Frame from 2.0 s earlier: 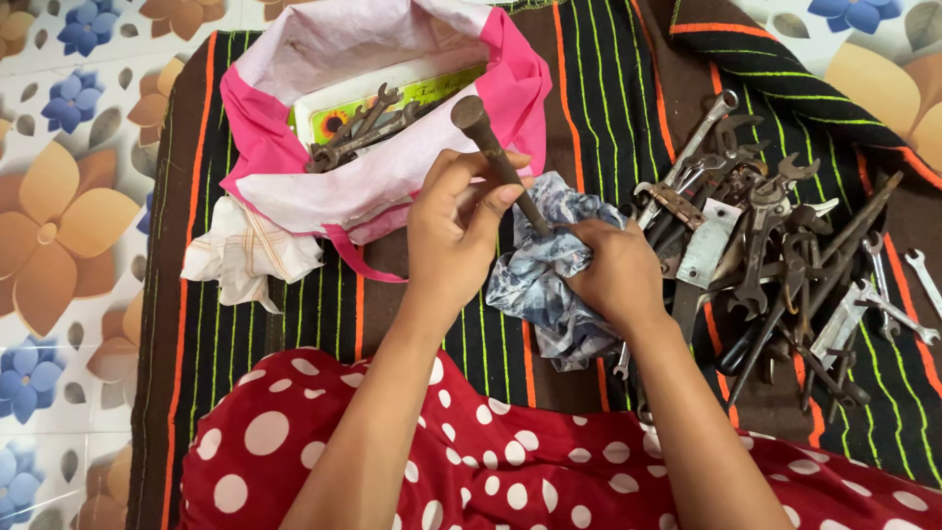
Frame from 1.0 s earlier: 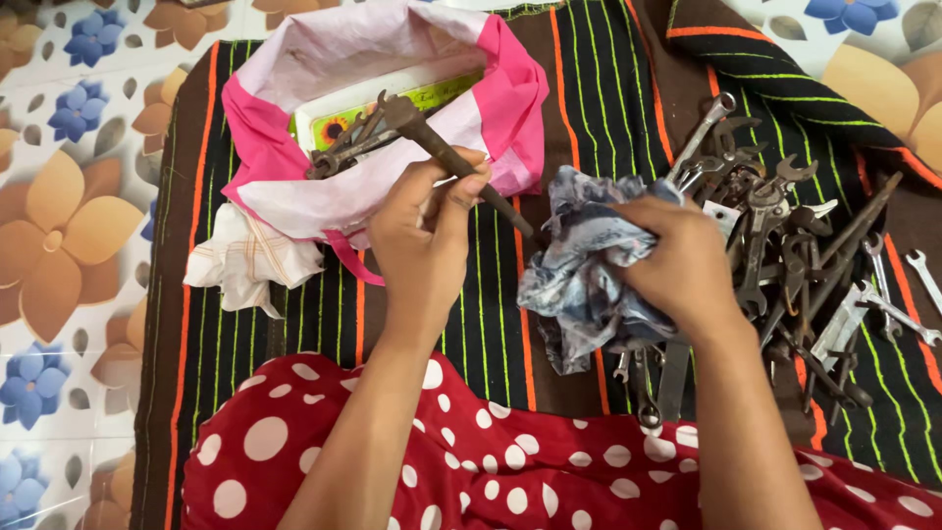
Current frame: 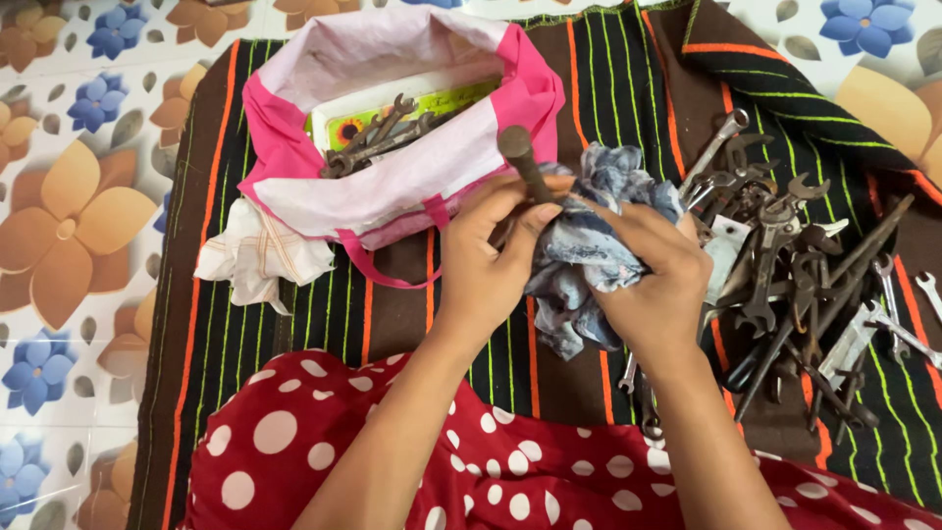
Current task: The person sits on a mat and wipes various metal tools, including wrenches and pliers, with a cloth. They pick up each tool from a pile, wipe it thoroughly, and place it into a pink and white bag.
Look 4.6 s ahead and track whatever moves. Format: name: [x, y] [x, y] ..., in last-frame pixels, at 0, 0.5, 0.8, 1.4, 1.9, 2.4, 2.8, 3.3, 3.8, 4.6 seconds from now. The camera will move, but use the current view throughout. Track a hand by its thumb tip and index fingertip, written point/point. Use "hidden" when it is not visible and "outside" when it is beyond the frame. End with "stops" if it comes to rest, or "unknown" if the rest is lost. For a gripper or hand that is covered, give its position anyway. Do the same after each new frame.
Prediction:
long dark metal rod with round head: [533, 177] [573, 192] [594, 213] [576, 261] [570, 262] [560, 256] [597, 275] [612, 262] [616, 270] [626, 261]
blue-grey patterned cloth: [596, 247] [598, 271] [609, 280] [624, 314] [589, 327] [610, 314] [595, 328] [667, 293] [667, 293] [656, 286]
left hand: [554, 208]/[560, 184] [573, 223]/[576, 191] [581, 249]/[578, 207] [574, 271]/[584, 226] [574, 275]/[578, 234] [574, 287]/[541, 254] [612, 303]/[609, 228] [637, 315]/[630, 204] [622, 295]/[613, 245] [589, 264]/[610, 243]
right hand: [588, 254]/[596, 206] [585, 259]/[598, 233] [603, 262]/[624, 223] [613, 283]/[638, 244] [586, 294]/[613, 261] [592, 322]/[609, 251] [604, 308]/[625, 279] [655, 334]/[653, 269] [714, 308]/[740, 252] [691, 306]/[712, 256]

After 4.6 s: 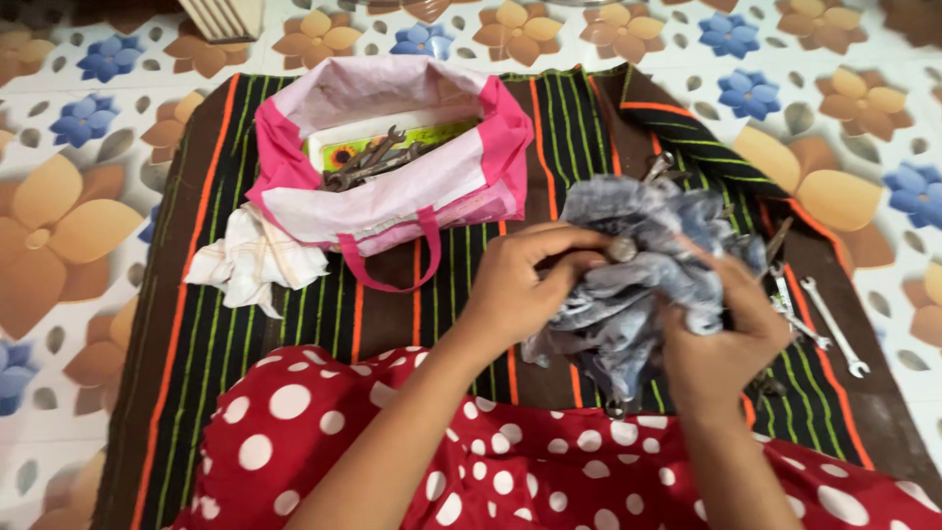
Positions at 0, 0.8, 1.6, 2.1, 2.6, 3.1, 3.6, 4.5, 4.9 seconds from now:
long dark metal rod with round head: [617, 255] [587, 257] [571, 279] [579, 284] [575, 283] [586, 278] [547, 228] [507, 222] [470, 229]
blue-grey patterned cloth: [636, 277] [586, 301] [580, 311] [569, 320] [570, 314] [563, 318] [542, 311] [534, 301] [537, 299]
left hand: [589, 258]/[605, 241] [593, 278]/[576, 243] [604, 292]/[630, 259] [605, 295]/[613, 269] [622, 297]/[617, 275] [609, 287]/[609, 271] [561, 228]/[559, 217] [521, 207]/[514, 215] [447, 182]/[451, 191]
right hand: [662, 293]/[677, 253] [589, 292]/[598, 251] [568, 298]/[586, 268] [553, 293]/[574, 279] [563, 292]/[575, 274] [561, 287]/[571, 265] [542, 303]/[555, 271] [535, 317]/[551, 279] [562, 322]/[574, 279]

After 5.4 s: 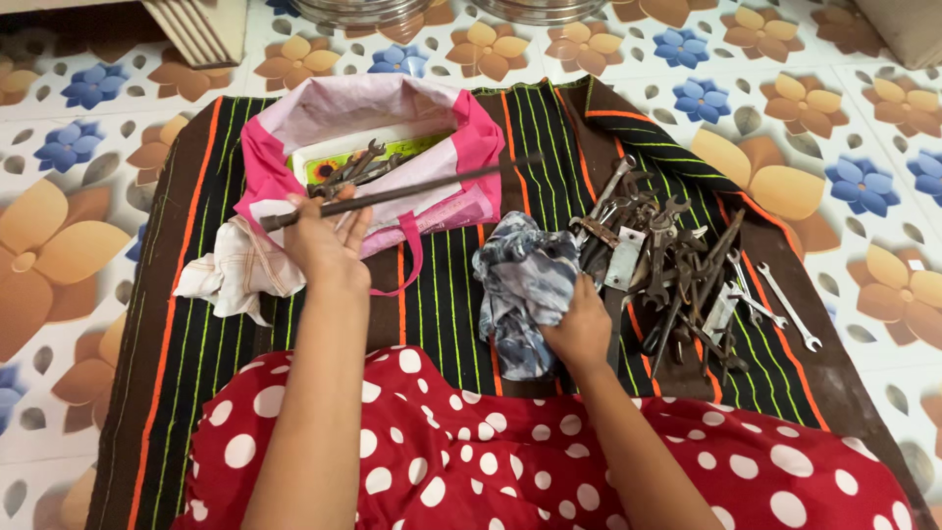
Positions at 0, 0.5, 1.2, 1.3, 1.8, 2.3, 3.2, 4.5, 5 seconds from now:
long dark metal rod with round head: [403, 191] [399, 147] [329, 169] [338, 177] [368, 190] [371, 179] [374, 178] [364, 182] [364, 182]
left hand: [296, 193]/[321, 197] [292, 160]/[319, 158] [230, 180]/[256, 183] [249, 181]/[269, 185] [295, 194]/[314, 195] [278, 197]/[342, 178] [293, 178]/[324, 193] [460, 223]/[461, 207] [485, 248]/[495, 214]
right hand: [537, 309]/[572, 272] [539, 300]/[555, 275] [542, 293]/[560, 273] [542, 293]/[558, 273] [538, 292]/[556, 273] [540, 292]/[557, 274] [537, 290]/[556, 273] [535, 306]/[550, 274] [576, 273]/[584, 236]

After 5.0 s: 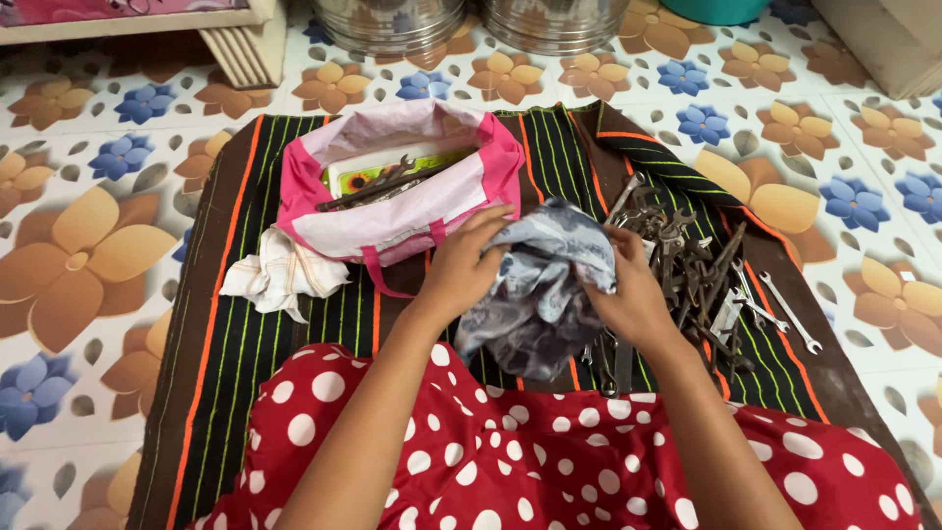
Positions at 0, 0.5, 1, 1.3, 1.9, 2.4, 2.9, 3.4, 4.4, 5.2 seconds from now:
blue-grey patterned cloth: [537, 289] [534, 286] [580, 244] [572, 256] [599, 223] [588, 200] [590, 236] [653, 247] [703, 173] [655, 172]
left hand: [502, 249]/[510, 219] [539, 223]/[554, 194] [495, 254]/[513, 222] [462, 194]/[471, 195] [336, 121]/[327, 96] [244, 170]/[265, 172] [371, 136]/[365, 122] [749, 300]/[794, 264] [495, 116]/[505, 114] [360, 75]/[386, 70]
right hand: [583, 275]/[590, 241] [587, 247]/[579, 203] [697, 185]/[705, 130] [777, 230]/[774, 177] outside outside [812, 331]/[796, 289] [749, 322]/[802, 271] [940, 163]/[885, 155] [887, 246]/[889, 230]

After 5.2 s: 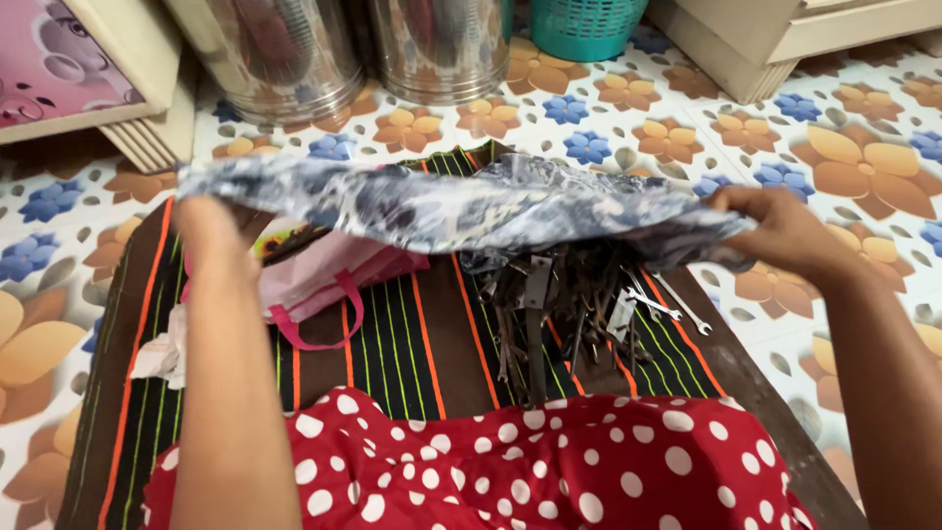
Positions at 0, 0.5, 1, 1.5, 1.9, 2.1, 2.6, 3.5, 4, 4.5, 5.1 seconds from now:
blue-grey patterned cloth: [493, 209] [498, 272] [528, 234] [539, 232] [535, 235] [526, 265] [537, 262] [559, 186] [493, 307] [491, 296] [511, 308]
left hand: [202, 164]/[232, 154] [207, 218]/[209, 220] [420, 187]/[401, 135] [431, 286]/[432, 275] [410, 240]/[400, 239] [386, 300]/[375, 282] [397, 225]/[391, 210] [414, 181]/[434, 156] [374, 333]/[356, 308] [450, 315]/[439, 324] [430, 237]/[450, 234]
right hand: [715, 243]/[714, 228] [668, 314]/[649, 299] [673, 224]/[691, 210] [610, 305]/[610, 264] [657, 255]/[669, 241] [670, 323]/[681, 294] [704, 229]/[713, 209] [697, 172]/[680, 158] [553, 332]/[550, 323] [506, 276]/[516, 267] [516, 258]/[505, 274]

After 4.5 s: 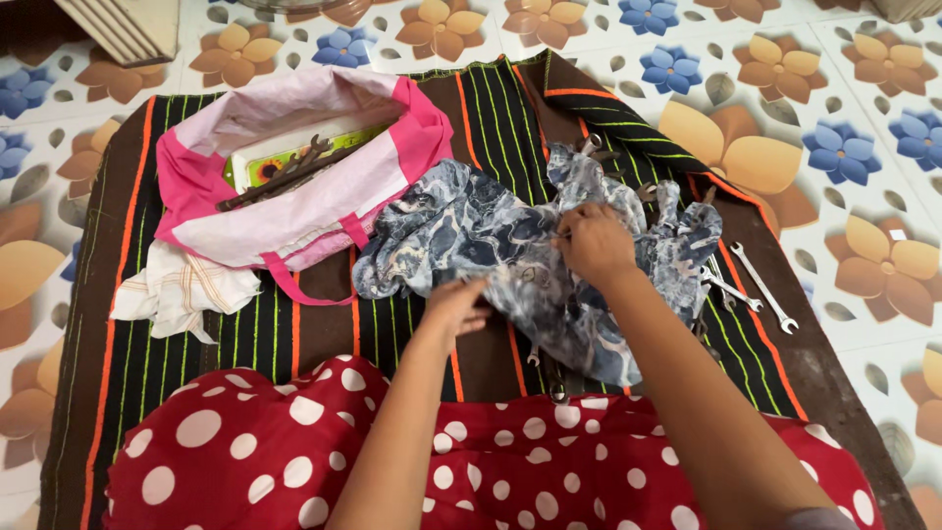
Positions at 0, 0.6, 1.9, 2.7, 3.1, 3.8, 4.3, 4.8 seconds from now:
blue-grey patterned cloth: [533, 262] [566, 292] [541, 66] [498, 239] [491, 224] [483, 275] [491, 276] [484, 302]
left hand: [484, 279]/[469, 285] [476, 198]/[500, 195] [438, 42]/outside [434, 263]/[437, 239] [452, 320]/[459, 284] [439, 304]/[444, 289] [453, 338]/[461, 307] [439, 275]/[427, 262]
right hand: [554, 241]/[566, 230] [580, 232]/[558, 244] [664, 24]/[638, 35] [569, 262]/[582, 241] [505, 322]/[490, 285] [496, 312]/[499, 294] [487, 340]/[484, 308] [449, 353]/[457, 305]

